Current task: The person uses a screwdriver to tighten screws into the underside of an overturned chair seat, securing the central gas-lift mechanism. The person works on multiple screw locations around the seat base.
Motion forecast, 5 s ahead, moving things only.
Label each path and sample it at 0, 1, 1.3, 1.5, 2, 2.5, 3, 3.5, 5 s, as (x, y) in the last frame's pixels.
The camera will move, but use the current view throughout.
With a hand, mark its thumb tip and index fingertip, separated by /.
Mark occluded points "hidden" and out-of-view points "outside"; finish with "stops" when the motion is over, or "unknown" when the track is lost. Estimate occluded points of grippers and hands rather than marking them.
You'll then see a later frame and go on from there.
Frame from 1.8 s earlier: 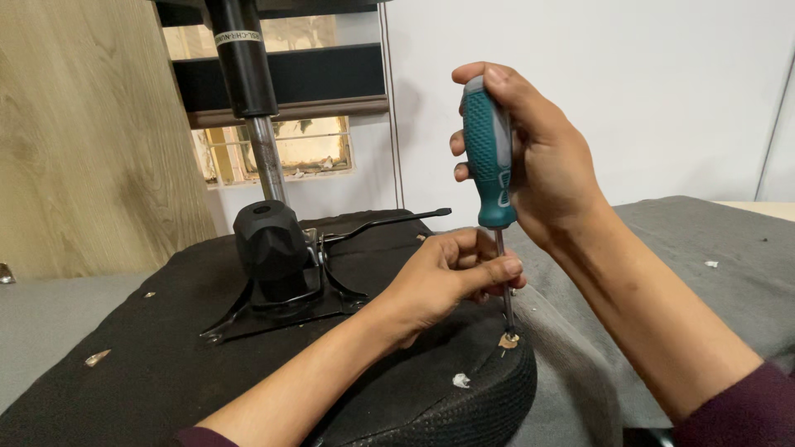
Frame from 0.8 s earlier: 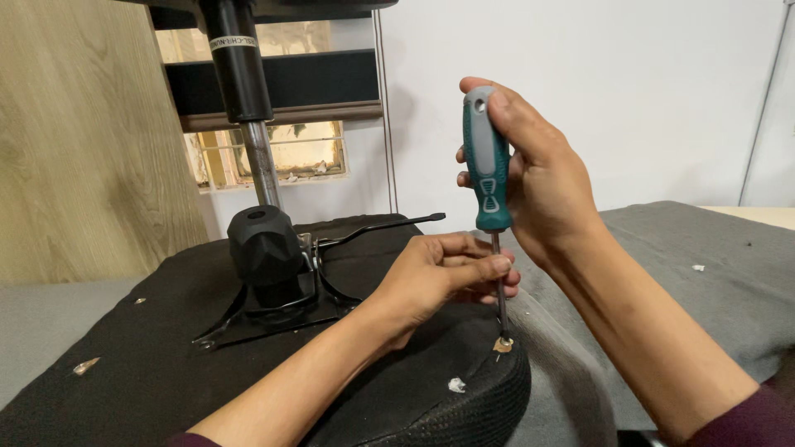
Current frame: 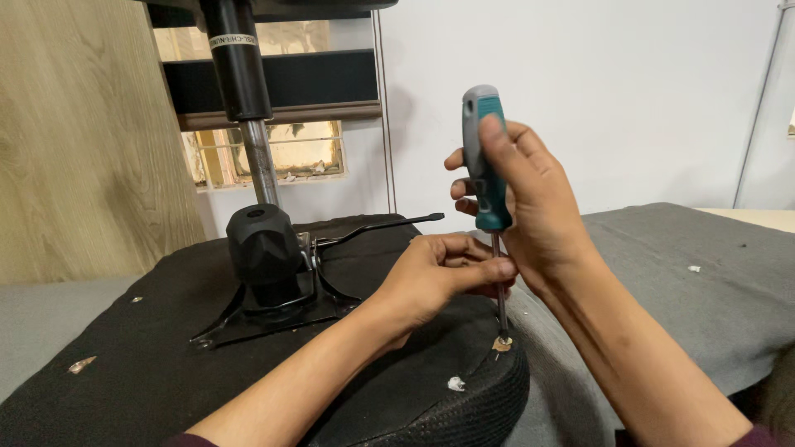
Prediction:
teal and gray screwdriver: (491, 200) (499, 196) (495, 194) (486, 197) (471, 196) (468, 197) (481, 195) (490, 189) (502, 187)
left hand: (506, 266)/(508, 272) (497, 269)/(508, 263) (498, 269)/(507, 271) (495, 264)/(509, 264) (493, 266)/(504, 269) (487, 269)/(498, 263) (491, 288)/(500, 275) (509, 335)/(506, 312) (509, 340)/(527, 325)
right hand: (494, 126)/(474, 138) (502, 183)/(494, 173) (498, 193)/(483, 188) (507, 187)/(486, 187) (494, 184)/(467, 187) (491, 183)/(467, 184) (484, 180)/(469, 188) (479, 189)/(478, 169) (516, 176)/(478, 172)

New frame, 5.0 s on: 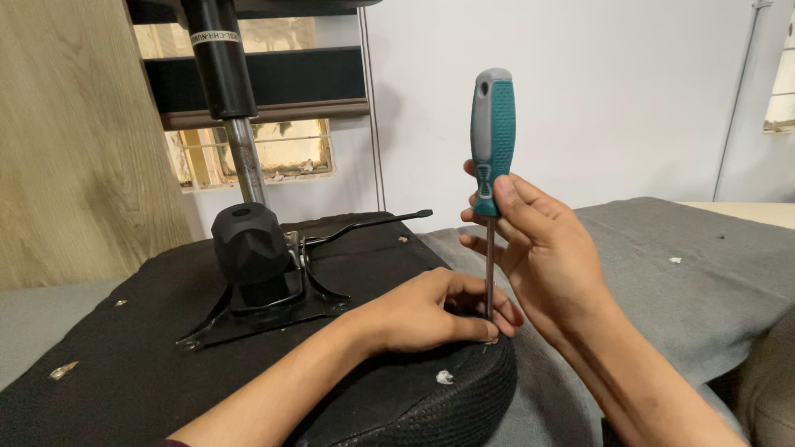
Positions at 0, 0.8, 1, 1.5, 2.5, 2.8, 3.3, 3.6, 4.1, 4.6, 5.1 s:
teal and gray screwdriver: (489, 186) (486, 185) (503, 180) (481, 184) (480, 182) (486, 183) (493, 183) (488, 183) (475, 182) (464, 180) (474, 183)
left hand: (499, 338)/(516, 322) (499, 335)/(498, 321) (500, 338)/(489, 323) (477, 328)/(501, 311) (491, 332)/(477, 318) (503, 333)/(499, 316) (494, 337)/(494, 311) (493, 343)/(506, 311) (490, 342)/(476, 324) (488, 343)/(487, 325) (491, 338)/(484, 333)
right hand: (504, 175)/(466, 171) (510, 173)/(476, 181) (483, 175)/(455, 178) (480, 176)/(468, 163) (469, 183)/(468, 174) (509, 169)/(464, 171) (521, 166)/(473, 164) (475, 179)/(485, 160) (474, 171)/(466, 162) (459, 175)/(457, 165) (482, 168)/(452, 167)

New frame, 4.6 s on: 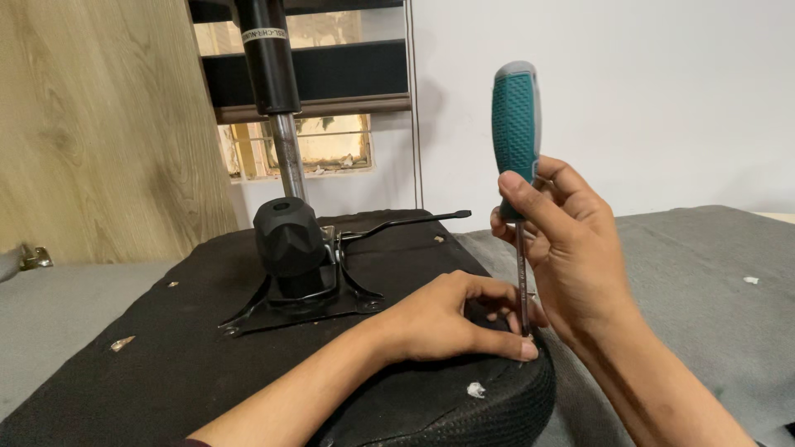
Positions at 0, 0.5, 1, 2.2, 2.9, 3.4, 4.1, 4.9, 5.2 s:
teal and gray screwdriver: (517, 183) (527, 186) (532, 181) (544, 182) (503, 189) (516, 183) (568, 181) (528, 185) (515, 185)
left hand: (535, 356)/(533, 336) (538, 350)/(529, 344) (537, 341)/(535, 326) (547, 350)/(553, 327) (542, 359)/(527, 337) (533, 351)/(550, 337) (550, 351)/(544, 335) (546, 356)/(536, 332) (543, 348)/(531, 328)
right hand: (513, 178)/(509, 167) (538, 171)/(503, 169) (544, 177)/(514, 176) (573, 166)/(536, 170) (518, 177)/(504, 172) (542, 182)/(516, 180) (558, 168)/(534, 161) (549, 167)/(524, 178) (540, 164)/(518, 169)

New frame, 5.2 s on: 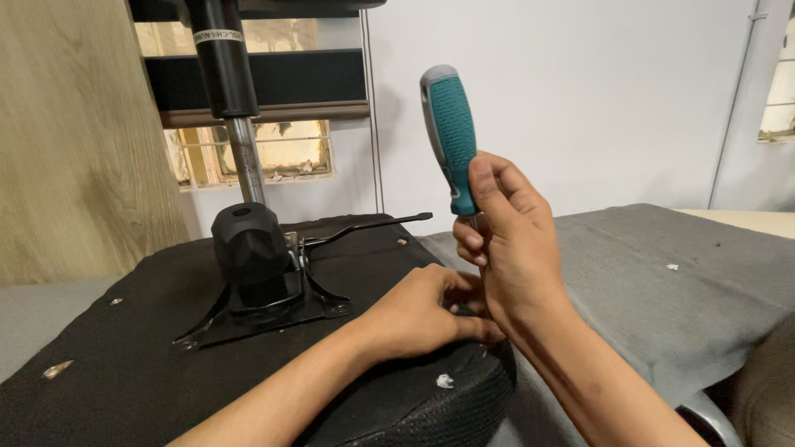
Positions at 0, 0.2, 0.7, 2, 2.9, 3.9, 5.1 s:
teal and gray screwdriver: (461, 185) (485, 181) (493, 178) (471, 179) (471, 180) (491, 174) (481, 175)
left hand: (492, 338)/(483, 321) (502, 338)/(491, 321) (502, 340)/(504, 325) (499, 341)/(492, 326) (493, 339)/(484, 325) (496, 343)/(480, 326) (493, 338)/(510, 320)
right hand: (481, 165)/(464, 169) (463, 178)/(479, 162) (484, 165)/(476, 168) (470, 166)/(464, 162) (472, 173)/(464, 161) (489, 160)/(470, 155) (502, 165)/(471, 167)

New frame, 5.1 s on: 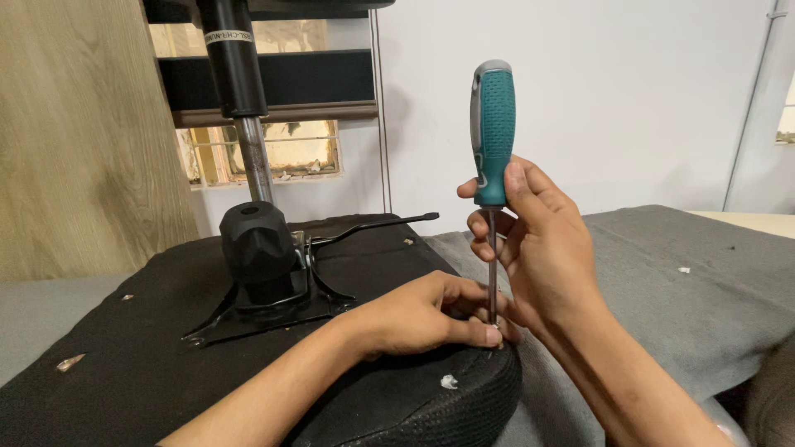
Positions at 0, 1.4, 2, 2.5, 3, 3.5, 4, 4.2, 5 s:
teal and gray screwdriver: (492, 176) (494, 178) (471, 179) (468, 178) (481, 176) (510, 176) (507, 176) (518, 174) (486, 177)
left hand: (503, 341)/(520, 322) (502, 338)/(484, 324) (490, 336)/(490, 322) (492, 339)/(492, 327) (492, 339)/(508, 330) (504, 345)/(515, 328) (501, 341)/(494, 329) (500, 346)/(515, 333) (490, 341)/(494, 330)
right hand: (514, 166)/(482, 168) (517, 163)/(492, 156) (458, 169)/(457, 159) (461, 168)/(453, 165) (496, 170)/(479, 156) (521, 166)/(503, 162) (529, 166)/(496, 170) (536, 160)/(502, 165) (519, 165)/(481, 176)

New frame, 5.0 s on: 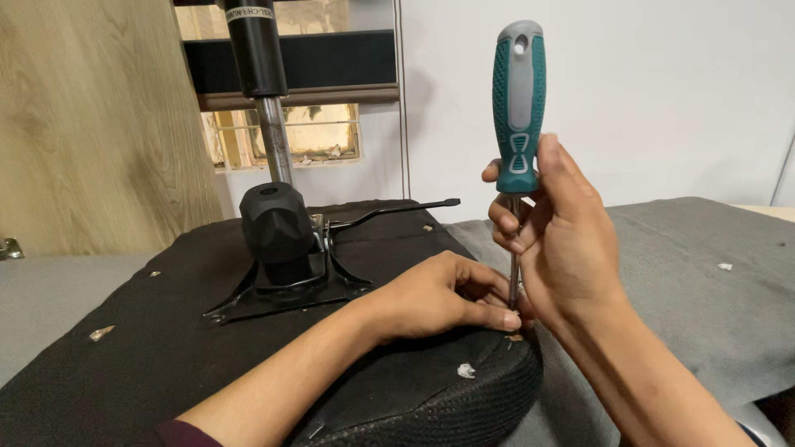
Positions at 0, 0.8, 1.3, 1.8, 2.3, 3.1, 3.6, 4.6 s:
teal and gray screwdriver: (518, 156) (521, 157) (532, 157) (550, 161) (542, 156) (520, 156) (530, 158) (508, 162)
small metal screw: (514, 313) (521, 313) (525, 313) (519, 316) (519, 312) (527, 313) stops
left hand: (515, 327)/(518, 317) (519, 332)/(513, 319) (524, 331)/(522, 315) (525, 341)/(529, 321) (530, 332)/(518, 324) (523, 323)/(524, 319) (528, 339)/(539, 326) (527, 335)/(539, 320)
right hand: (555, 143)/(513, 155) (556, 157)/(515, 148) (575, 138)/(531, 163) (552, 150)/(518, 149) (557, 147)/(526, 157) (579, 132)/(511, 145) (531, 136)/(516, 152) (546, 141)/(504, 152)

